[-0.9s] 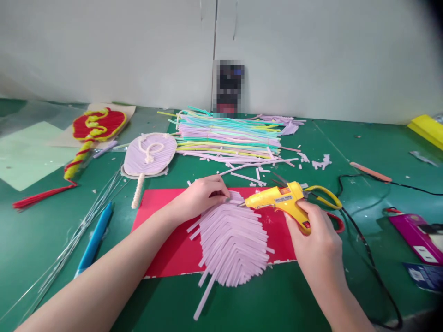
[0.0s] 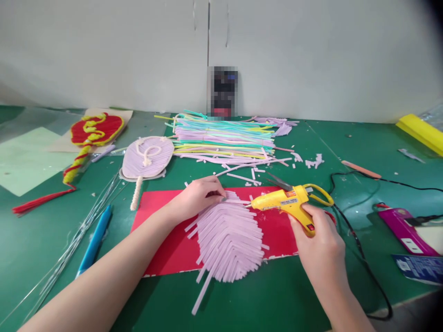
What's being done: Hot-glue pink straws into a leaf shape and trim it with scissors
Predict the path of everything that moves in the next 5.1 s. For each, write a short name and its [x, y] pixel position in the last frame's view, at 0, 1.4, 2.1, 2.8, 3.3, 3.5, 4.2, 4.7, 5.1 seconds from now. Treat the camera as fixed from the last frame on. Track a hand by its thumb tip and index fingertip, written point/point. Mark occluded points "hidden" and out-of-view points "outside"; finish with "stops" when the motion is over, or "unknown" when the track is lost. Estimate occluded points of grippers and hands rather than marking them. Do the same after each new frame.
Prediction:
yellow hot glue gun: [291, 202] [311, 192] stops
left hand: [223, 197]/[226, 200] [214, 204]/[216, 203] [214, 206]/[217, 207] [242, 243]/[230, 213] [248, 247]/[235, 212] [250, 251]/[236, 213] [247, 249]/[236, 214] [244, 246]/[236, 212] [244, 243]/[242, 215]
right hand: [296, 217]/[298, 206] [250, 210]/[249, 210] [255, 210]/[249, 210] [256, 210]/[250, 210] [256, 211]/[251, 212] [257, 210]/[251, 212] [250, 214]/[243, 212] stops

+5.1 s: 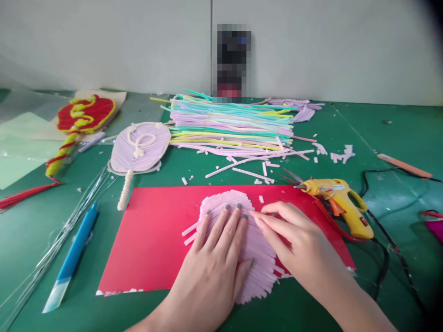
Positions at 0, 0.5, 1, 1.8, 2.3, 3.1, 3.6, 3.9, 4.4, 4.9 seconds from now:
pink straw leaf: [242, 245] [242, 245] [242, 245] [242, 245] [242, 245] [237, 249] [236, 247] [239, 254] [249, 275] [225, 212]
left hand: [251, 258]/[250, 222] [249, 257]/[251, 220] [248, 259]/[255, 224] [245, 258]/[254, 224] [203, 225]/[216, 208] [195, 219]/[206, 217] [198, 214]/[202, 210] [200, 216]/[205, 215] [134, 201]/[182, 173] [197, 233]/[198, 198]
right hand: [264, 222]/[252, 218] [269, 221]/[258, 224] [267, 221]/[257, 225] [288, 205]/[280, 204] [352, 215]/[347, 208] [275, 241]/[268, 234] [270, 233]/[263, 228] [261, 227]/[261, 208] [257, 250]/[256, 228] [259, 216]/[259, 200]

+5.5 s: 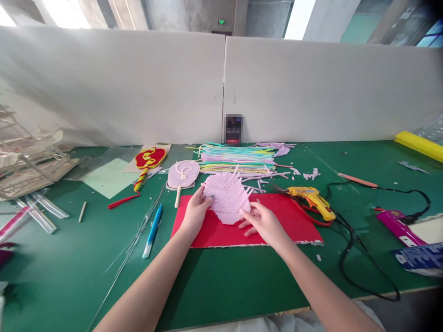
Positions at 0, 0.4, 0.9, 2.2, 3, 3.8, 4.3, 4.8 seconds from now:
long pink straw: hidden hidden hidden [248, 224] [255, 231] [262, 208] stops
left hand: [216, 197]/[211, 183] [214, 197]/[210, 182] [213, 196]/[209, 184] [202, 194]/[206, 185] [247, 259]/[234, 220] [245, 254]/[229, 224] stops
right hand: [242, 209]/[245, 210] [254, 183]/[249, 184] [249, 174]/[252, 174] [247, 224]/[248, 229] [246, 230]/[242, 231] [247, 217]/[242, 218] [242, 217]/[237, 217] [242, 215]/[235, 217]

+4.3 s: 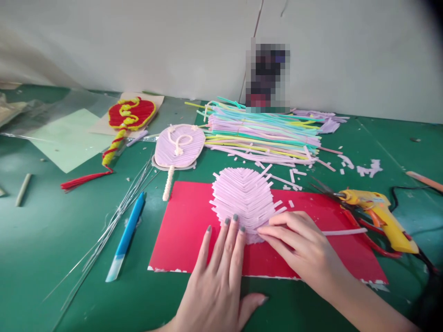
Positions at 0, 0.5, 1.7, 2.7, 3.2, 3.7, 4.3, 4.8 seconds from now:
yellow hot glue gun: [377, 207] [377, 207] [377, 207] [377, 207] [377, 207] [375, 204] [346, 210] [310, 217]
long pink straw: [305, 234] [308, 231] [300, 213] [301, 212] [307, 220] [309, 221] [295, 224] [302, 221]
left hand: [270, 297]/[245, 237] [270, 294]/[245, 237] [269, 293]/[245, 236] [266, 289]/[254, 237] [262, 285]/[261, 240] [258, 281]/[260, 239] [261, 283]/[260, 239] [264, 286]/[260, 241]
right hand: [269, 233]/[260, 232] [268, 231]/[256, 231] [269, 226]/[259, 232] [308, 243]/[289, 221] [404, 229]/[406, 226] [362, 213]/[373, 220] [336, 229]/[355, 214] [310, 237]/[321, 224]

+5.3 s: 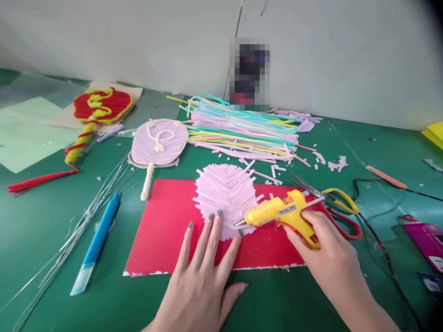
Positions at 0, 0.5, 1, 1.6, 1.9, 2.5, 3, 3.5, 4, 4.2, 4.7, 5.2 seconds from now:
yellow hot glue gun: [287, 210] [290, 208] [295, 208] [306, 207] [307, 207] [351, 195] stops
long pink straw: [278, 213] [278, 213] [278, 213] [278, 213] [278, 213] [278, 213] [280, 213] [275, 207] [270, 200] [270, 200] [272, 201] [273, 197]
right hand: [289, 229]/[295, 217] [294, 228]/[298, 216] [298, 228]/[302, 214] [307, 227]/[311, 216] [308, 226]/[311, 215] [332, 208]/[357, 202] [296, 217]/[289, 211] [282, 208]/[275, 210] [272, 204]/[269, 206] [271, 206]/[268, 207] [270, 205]/[267, 207] [262, 236]/[262, 206]

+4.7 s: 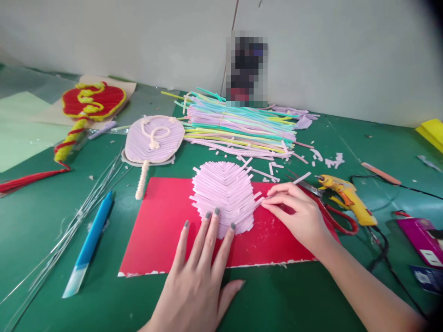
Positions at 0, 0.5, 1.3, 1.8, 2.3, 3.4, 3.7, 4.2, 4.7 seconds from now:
right hand: [268, 202]/[265, 205] [260, 234]/[259, 203] [249, 244]/[252, 207] [244, 260]/[239, 218] [246, 260]/[243, 218] [251, 257]/[248, 217] [252, 256]/[252, 215] [252, 254]/[251, 214] [254, 247]/[250, 212]

